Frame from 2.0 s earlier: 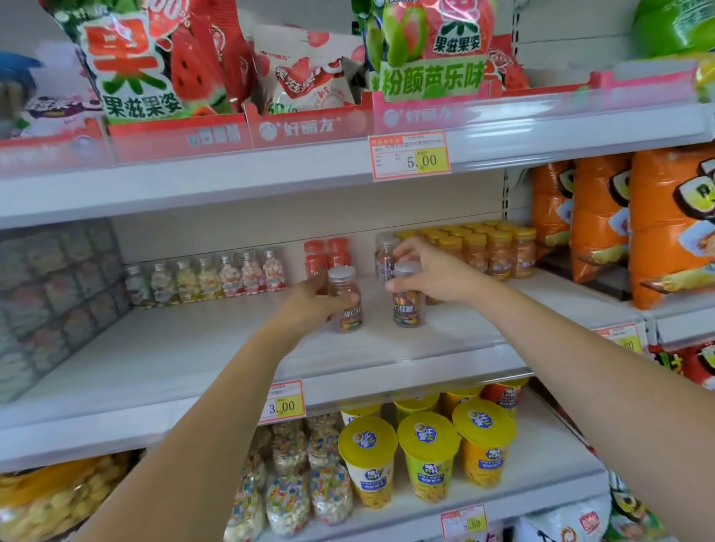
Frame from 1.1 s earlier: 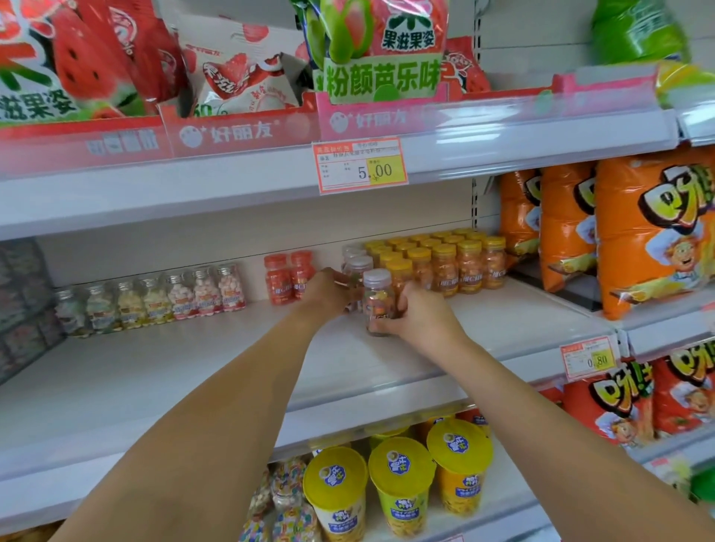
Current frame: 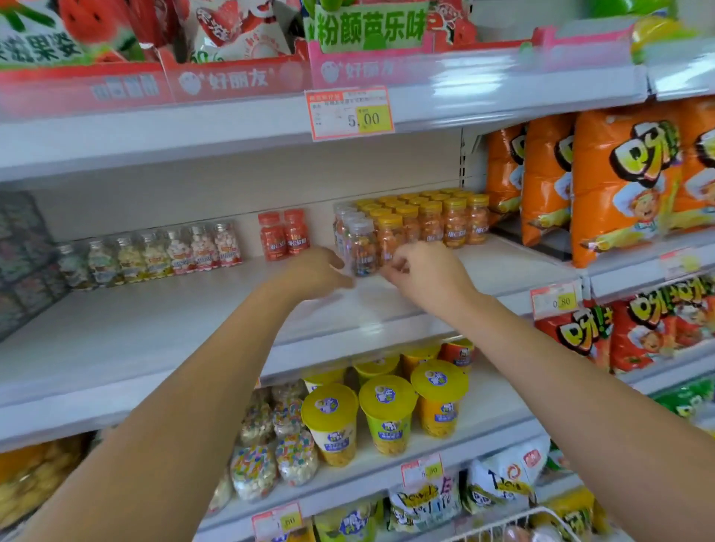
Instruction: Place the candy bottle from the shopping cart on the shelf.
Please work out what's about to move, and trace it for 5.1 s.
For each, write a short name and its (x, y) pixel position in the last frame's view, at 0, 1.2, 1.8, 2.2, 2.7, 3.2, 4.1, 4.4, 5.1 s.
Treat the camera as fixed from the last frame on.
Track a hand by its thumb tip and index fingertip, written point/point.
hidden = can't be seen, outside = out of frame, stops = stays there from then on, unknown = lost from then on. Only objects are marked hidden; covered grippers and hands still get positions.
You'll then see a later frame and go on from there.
yellow-lid orange candy bottle: hidden hidden outside (515, 485) (434, 253) (434, 253) (417, 236) stops
yellow-lid orange candy bottle: hidden outside outside (580, 477) (512, 238) (481, 247) (446, 232) stops
left hand: (354, 279)/(341, 265) outside outside (544, 518)/(501, 487) (464, 261)/(435, 256) (450, 278)/(421, 277) (425, 251)/(403, 253) (433, 249)/(416, 263) outside
right hand: (380, 268)/(395, 280) outside outside (594, 432)/(578, 439) (499, 204)/(529, 203) (462, 269)/(470, 245) (435, 256)/(445, 246) (449, 255)/(454, 251) outside/(570, 533)

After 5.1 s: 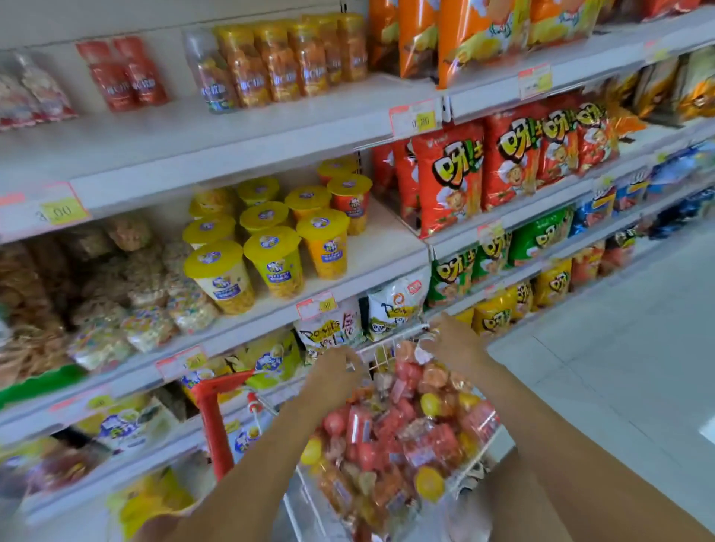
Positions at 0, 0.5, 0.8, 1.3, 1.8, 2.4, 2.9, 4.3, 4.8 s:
yellow-lid orange candy bottle: (430, 482) (430, 482) (432, 479) (406, 467) (287, 168) (261, 55) (283, 69) (345, 53) (338, 54)
yellow-lid orange candy bottle: hidden hidden hidden (430, 340) (404, 150) (353, 48) (361, 60) (373, 58) (367, 57)
left hand: (365, 362)/(357, 371) (371, 417)/(369, 407) (443, 441)/(411, 437) (411, 453)/(384, 443) (267, 175)/(261, 156) (267, 44)/(267, 13) (305, 91)/(283, 66) (358, 72)/(330, 82) (336, 72)/(328, 75)
right hand: (421, 340)/(431, 327) (412, 365)/(442, 356) (417, 361)/(439, 370) (427, 338)/(429, 346) (396, 183)/(388, 161) (338, 73)/(353, 45) (349, 94)/(357, 64) (367, 82)/(382, 78) (363, 81)/(379, 79)

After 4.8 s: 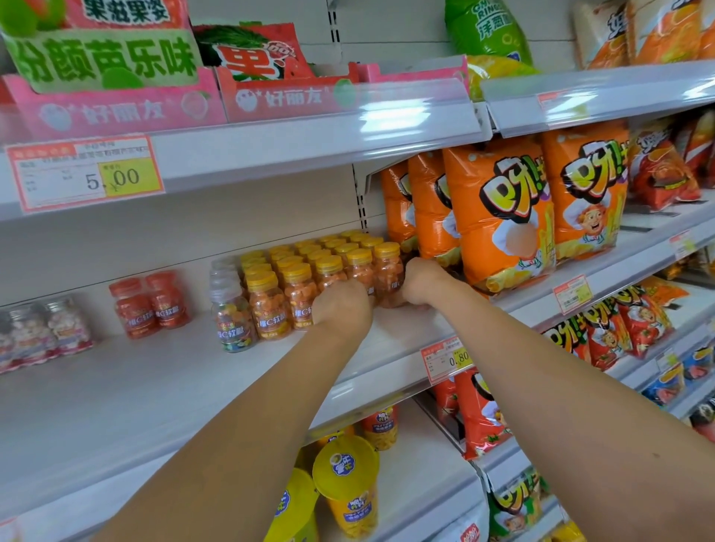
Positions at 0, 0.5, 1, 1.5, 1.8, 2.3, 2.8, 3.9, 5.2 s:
red candy bottle: hidden hidden hidden outside outside outside outside (137, 321) (134, 317)
yellow-lid orange candy bottle: hidden hidden hidden hidden hidden outside (413, 527) (188, 338) (188, 337)
left hand: (359, 295)/(351, 294) (372, 293)/(357, 296) outside outside outside outside outside (145, 342)/(119, 361) (141, 359)/(116, 367)
right hand: (387, 297)/(402, 291) (395, 283)/(398, 288) (472, 513)/(498, 525) outside outside outside outside (150, 373)/(175, 351) (149, 374)/(185, 335)

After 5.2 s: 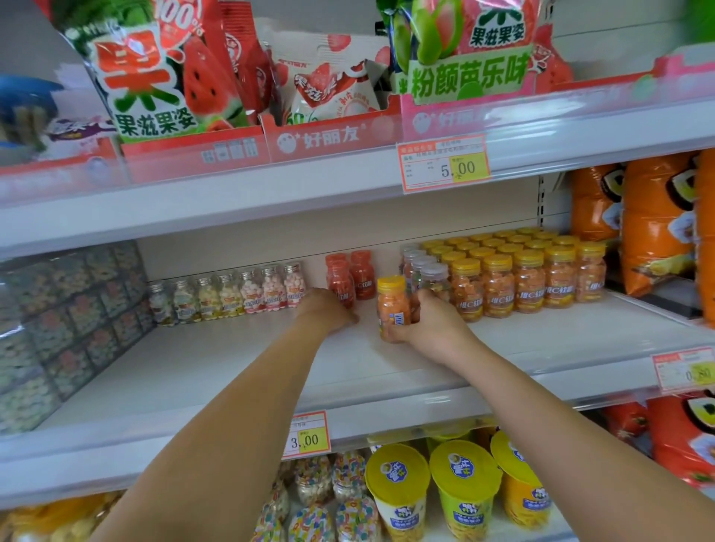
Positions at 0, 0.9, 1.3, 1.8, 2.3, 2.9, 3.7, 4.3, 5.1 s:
yellow-lid orange candy bottle: (393, 307) (521, 304) (485, 302) (480, 302) (476, 311) stops
red candy bottle: hidden hidden hidden hidden outside outside outside outside (321, 327)
red candy bottle: hidden hidden hidden hidden outside outside outside (622, 528) (377, 319)
left hand: (356, 319)/(335, 322) (463, 341)/(455, 327) (457, 331)/(451, 341) (458, 328)/(448, 341) outside outside outside (394, 502)/(401, 475) (347, 331)/(338, 296)
right hand: (380, 331)/(399, 305) (500, 330)/(518, 287) (477, 331)/(484, 311) (481, 321)/(496, 317) outside outside outside (577, 446)/(585, 412) (371, 310)/(353, 295)

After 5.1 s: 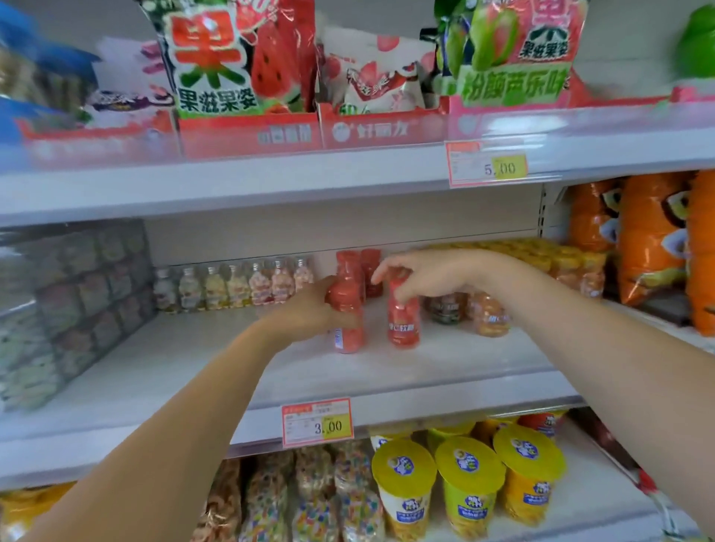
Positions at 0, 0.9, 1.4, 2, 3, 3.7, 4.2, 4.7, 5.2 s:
red candy bottle: (346, 316) (357, 298) (360, 300) (388, 296) (376, 279) stops
red candy bottle: (403, 311) (393, 272) (396, 273) (396, 273) (396, 273) (396, 273) (396, 273) hidden hidden
left hand: (368, 323)/(357, 289) (373, 317)/(361, 311) (376, 329)/(367, 317) (371, 315)/(345, 310) (365, 310)/(350, 284) (437, 369)/(426, 387) outside outside outside
right hand: (393, 303)/(374, 288) (395, 259)/(393, 247) (376, 237)/(386, 233) (370, 288)/(380, 272) (364, 269)/(377, 258) (446, 344)/(469, 356) outside outside outside

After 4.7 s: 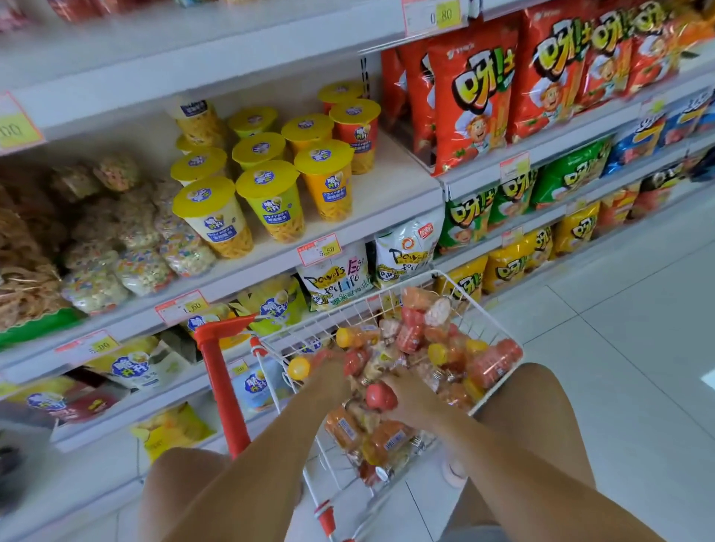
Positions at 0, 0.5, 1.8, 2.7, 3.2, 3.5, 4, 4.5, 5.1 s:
red candy bottle: (353, 363) (349, 353) outside outside outside outside outside outside hidden
red candy bottle: (387, 397) (409, 330) outside outside outside outside outside outside hidden
left hand: (339, 380)/(342, 352) (345, 348)/(342, 344) outside (73, 16)/(48, 8) outside/(52, 11) outside/(35, 10) (182, 171)/(171, 218) (321, 366)/(323, 361) (317, 372)/(324, 368)
right hand: (376, 417)/(377, 382) (404, 337)/(406, 327) outside outside outside outside (206, 122)/(232, 116) (447, 328)/(454, 323) (462, 353)/(427, 329)

